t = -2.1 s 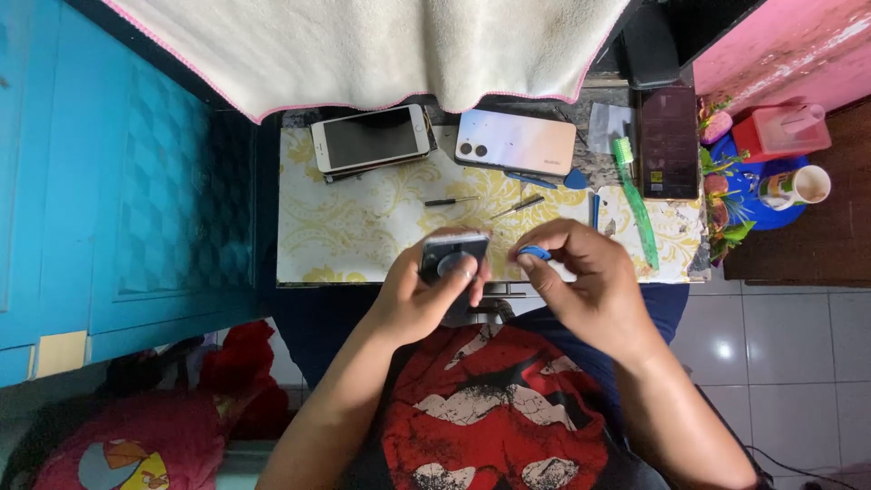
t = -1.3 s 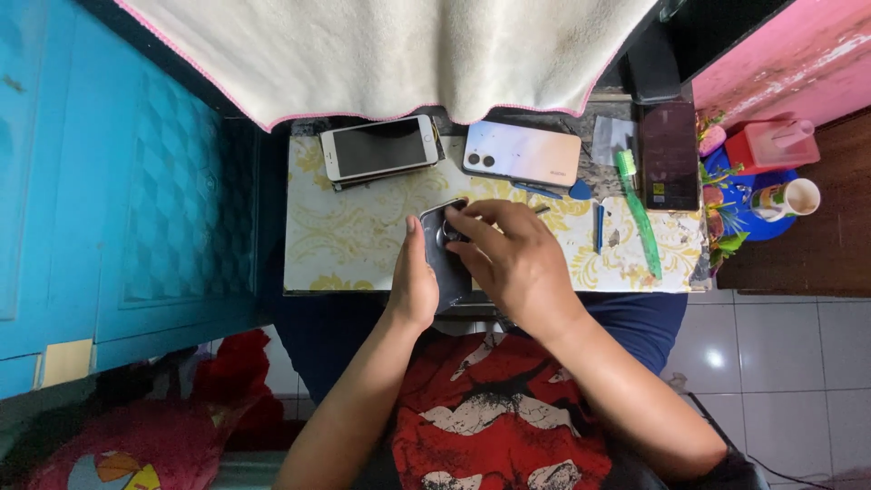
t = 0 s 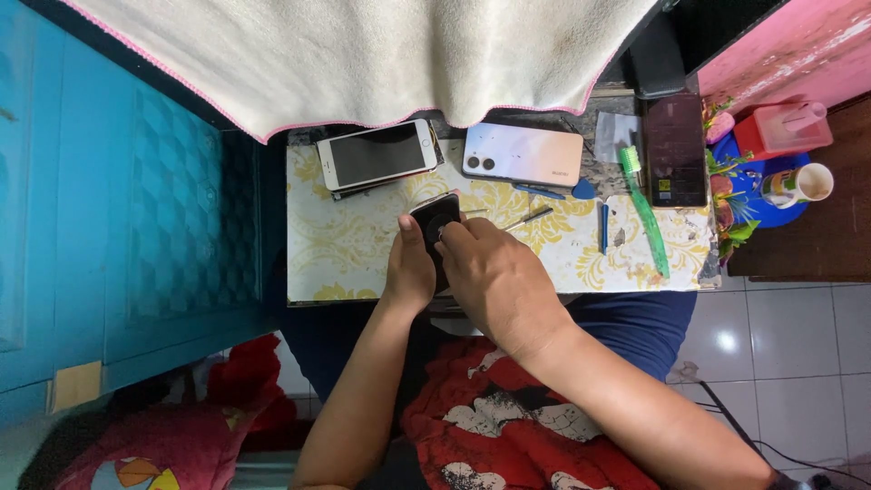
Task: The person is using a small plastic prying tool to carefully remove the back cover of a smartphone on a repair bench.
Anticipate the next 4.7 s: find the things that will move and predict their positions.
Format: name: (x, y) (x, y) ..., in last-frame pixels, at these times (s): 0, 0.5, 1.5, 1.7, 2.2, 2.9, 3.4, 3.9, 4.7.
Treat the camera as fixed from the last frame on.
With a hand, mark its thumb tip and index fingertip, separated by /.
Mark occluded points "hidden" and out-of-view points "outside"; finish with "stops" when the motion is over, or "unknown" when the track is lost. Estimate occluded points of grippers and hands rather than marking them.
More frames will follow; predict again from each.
black smartphone with suction cup: (437, 231) (441, 228) (453, 253) (455, 254) (453, 254) (454, 252) (434, 229) (428, 252) (473, 255)
blue plastic prying pick: hidden hidden hidden hidden hidden hidden (514, 259) (516, 247) (506, 224)
left hand: (408, 212)/(450, 197) (417, 200)/(453, 192) (425, 302)/(475, 208) (429, 308)/(477, 211) (433, 309)/(476, 207) (432, 308)/(477, 206) (391, 248)/(451, 186) (393, 250)/(438, 205) (457, 231)/(446, 221)
right hand: (442, 245)/(458, 257) (445, 239)/(459, 252) (466, 280)/(470, 277) (468, 280)/(472, 277) (465, 278)/(469, 275) (466, 277)/(469, 274) (534, 230)/(533, 229) (510, 256)/(509, 245) (508, 227)/(509, 218)

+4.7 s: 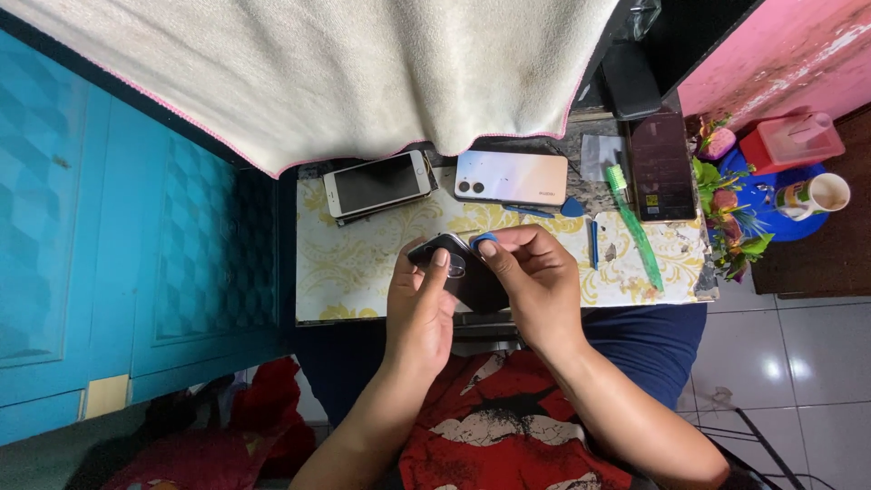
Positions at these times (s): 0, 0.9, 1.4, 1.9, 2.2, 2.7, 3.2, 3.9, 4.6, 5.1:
black smartphone with suction cup: (459, 272) (425, 259) (417, 257) (416, 260) (415, 260) (414, 262) (417, 265) (436, 271) (453, 268) (436, 260)
blue plastic prying pick: (483, 242) (439, 249) (438, 251) (441, 252) (438, 253) (439, 258) (442, 259) (449, 243) (469, 221) (487, 245)
left hand: (442, 251)/(433, 242) (430, 258)/(429, 255) (412, 251)/(407, 251) (402, 248)/(400, 248) (398, 249)/(396, 248) (397, 252)/(394, 250) (405, 255)/(400, 254) (422, 253)/(416, 253) (427, 249)/(423, 243) (404, 244)/(397, 227)
right hand: (488, 245)/(490, 237) (443, 248)/(445, 255) (440, 256)/(443, 256) (442, 258)/(446, 255) (439, 261)/(443, 255) (446, 270)/(447, 268) (453, 267)/(448, 264) (449, 251)/(453, 239) (479, 224)/(478, 219) (499, 237)/(489, 225)

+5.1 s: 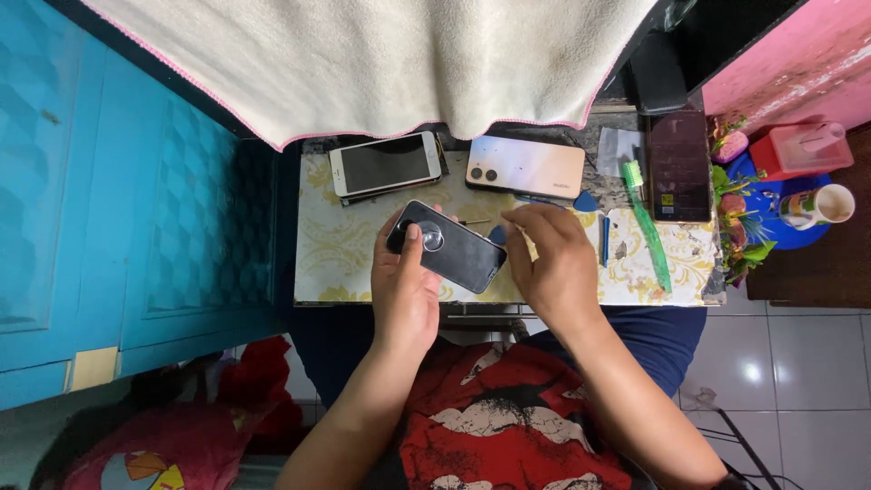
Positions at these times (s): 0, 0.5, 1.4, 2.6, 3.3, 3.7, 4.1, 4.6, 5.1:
black smartphone with suction cup: (448, 246) (469, 227) (481, 241) (493, 275) (484, 264) (471, 249) (486, 238) stops
left hand: (416, 227)/(408, 210) (458, 237)/(451, 224) (469, 240)/(463, 230) (472, 273)/(462, 257) (450, 267)/(441, 260) (433, 232)/(425, 234) (443, 220)/(456, 211) (463, 229)/(460, 213) (466, 229)/(475, 246)
right hand: (514, 227)/(505, 213) (490, 239)/(484, 224) (496, 244)/(493, 230) (506, 275)/(500, 259) (501, 272)/(500, 254) (486, 271)/(493, 250) (500, 261)/(511, 241) (507, 257)/(521, 238) (510, 251)/(514, 233)

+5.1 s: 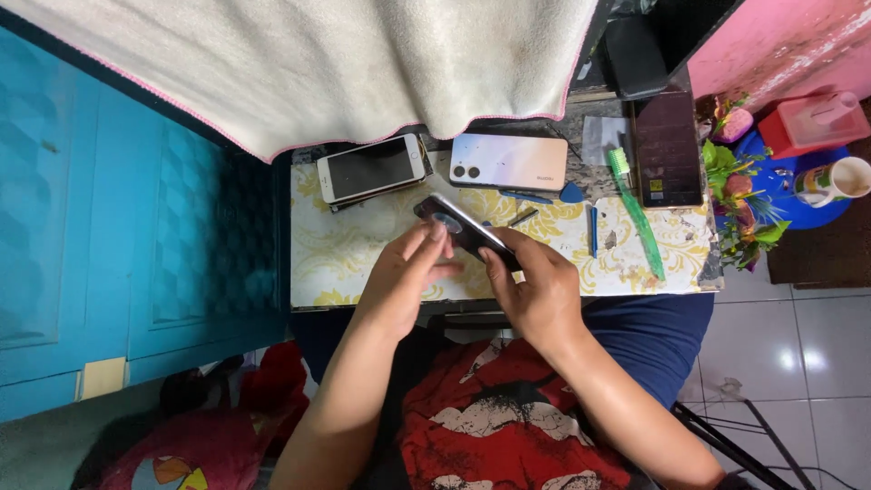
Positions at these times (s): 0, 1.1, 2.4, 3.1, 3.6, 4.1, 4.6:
black smartphone with suction cup: (468, 233) (433, 224) (410, 217) (404, 217) (416, 215) (420, 218) (422, 219)
blue plastic prying pick: (483, 230) (483, 230) (420, 232) (415, 234) (436, 229) (443, 229) (448, 226)
left hand: (445, 229)/(458, 245) (457, 236)/(404, 233) (462, 237)/(403, 240) (424, 237)/(400, 229) (466, 239)/(413, 238) stops
right hand: (489, 248)/(491, 231) (487, 249)/(488, 226) (430, 242)/(425, 248) (419, 243)/(416, 248) (449, 231)/(447, 224) (452, 233)/(449, 231) (456, 230)/(457, 223)

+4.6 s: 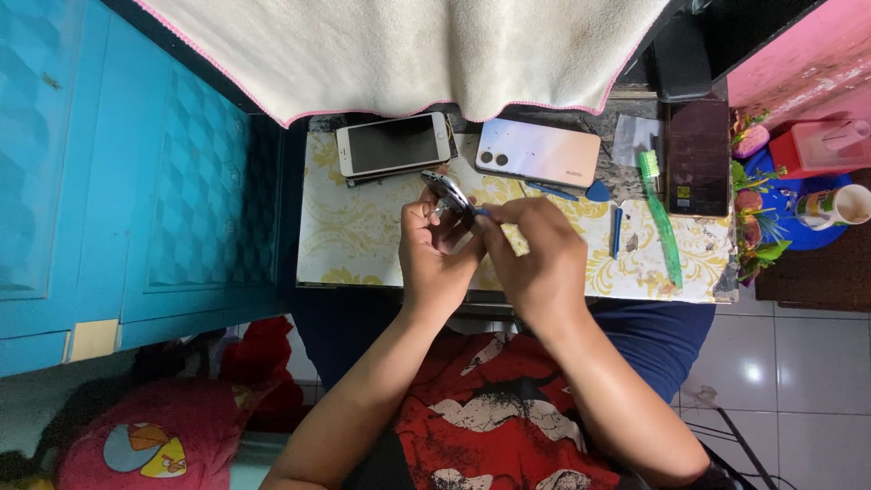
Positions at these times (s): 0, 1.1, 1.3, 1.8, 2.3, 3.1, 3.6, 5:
black smartphone with suction cup: (450, 203) (479, 209) (493, 225) (495, 228) (494, 216) (497, 213) (485, 211) (470, 206)
blue plastic prying pick: (483, 212) (543, 224) (537, 222) hidden hidden (539, 215) (526, 216) (521, 230)
left hand: (494, 224)/(442, 221) (471, 218)/(459, 234) (481, 227)/(476, 238) (499, 242)/(515, 236) (485, 246)/(470, 221) (508, 249)/(496, 228) (500, 215)/(493, 246) (472, 203)/(472, 230)
right hand: (488, 217)/(491, 211) (556, 226)/(556, 218) (541, 226)/(527, 210) (513, 228)/(498, 218) (536, 226)/(526, 207) (528, 245)/(520, 217) (513, 240)/(509, 215) (522, 237)/(529, 236)

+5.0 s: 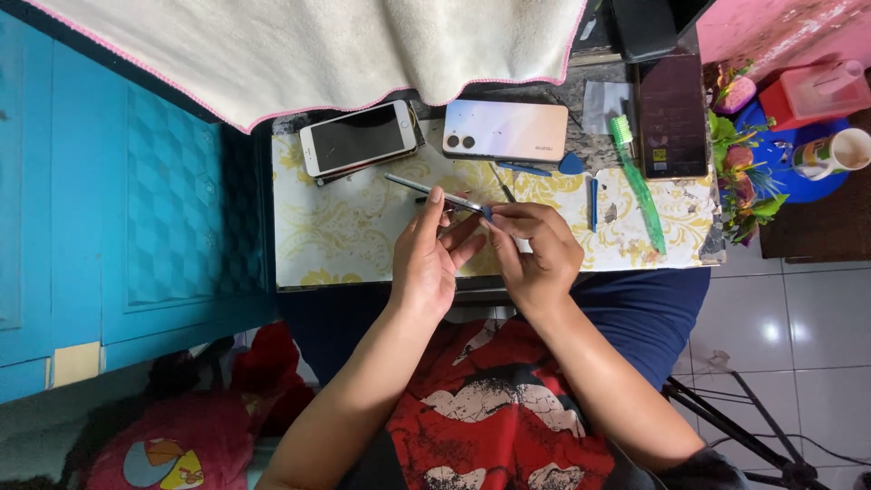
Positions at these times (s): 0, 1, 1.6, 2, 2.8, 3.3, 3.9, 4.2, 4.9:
black smartphone with suction cup: (435, 193) (431, 192) (425, 192) (425, 190) (420, 187) (427, 179) (440, 180) stops
left hand: (436, 190)/(441, 219) (443, 188)/(446, 217) (443, 194)/(444, 218) (442, 194)/(444, 212) (457, 209)/(434, 188) (466, 209)/(451, 218) (477, 220)/(449, 227) (475, 212)/(451, 225) (486, 229)/(446, 227)
right hand: (488, 220)/(494, 219) (490, 219)/(501, 213) (484, 225)/(491, 217) (487, 228)/(487, 225) (476, 216)/(482, 212) (477, 213)/(483, 210) (479, 219)/(483, 216) (478, 209)/(488, 210) (514, 195)/(508, 189)

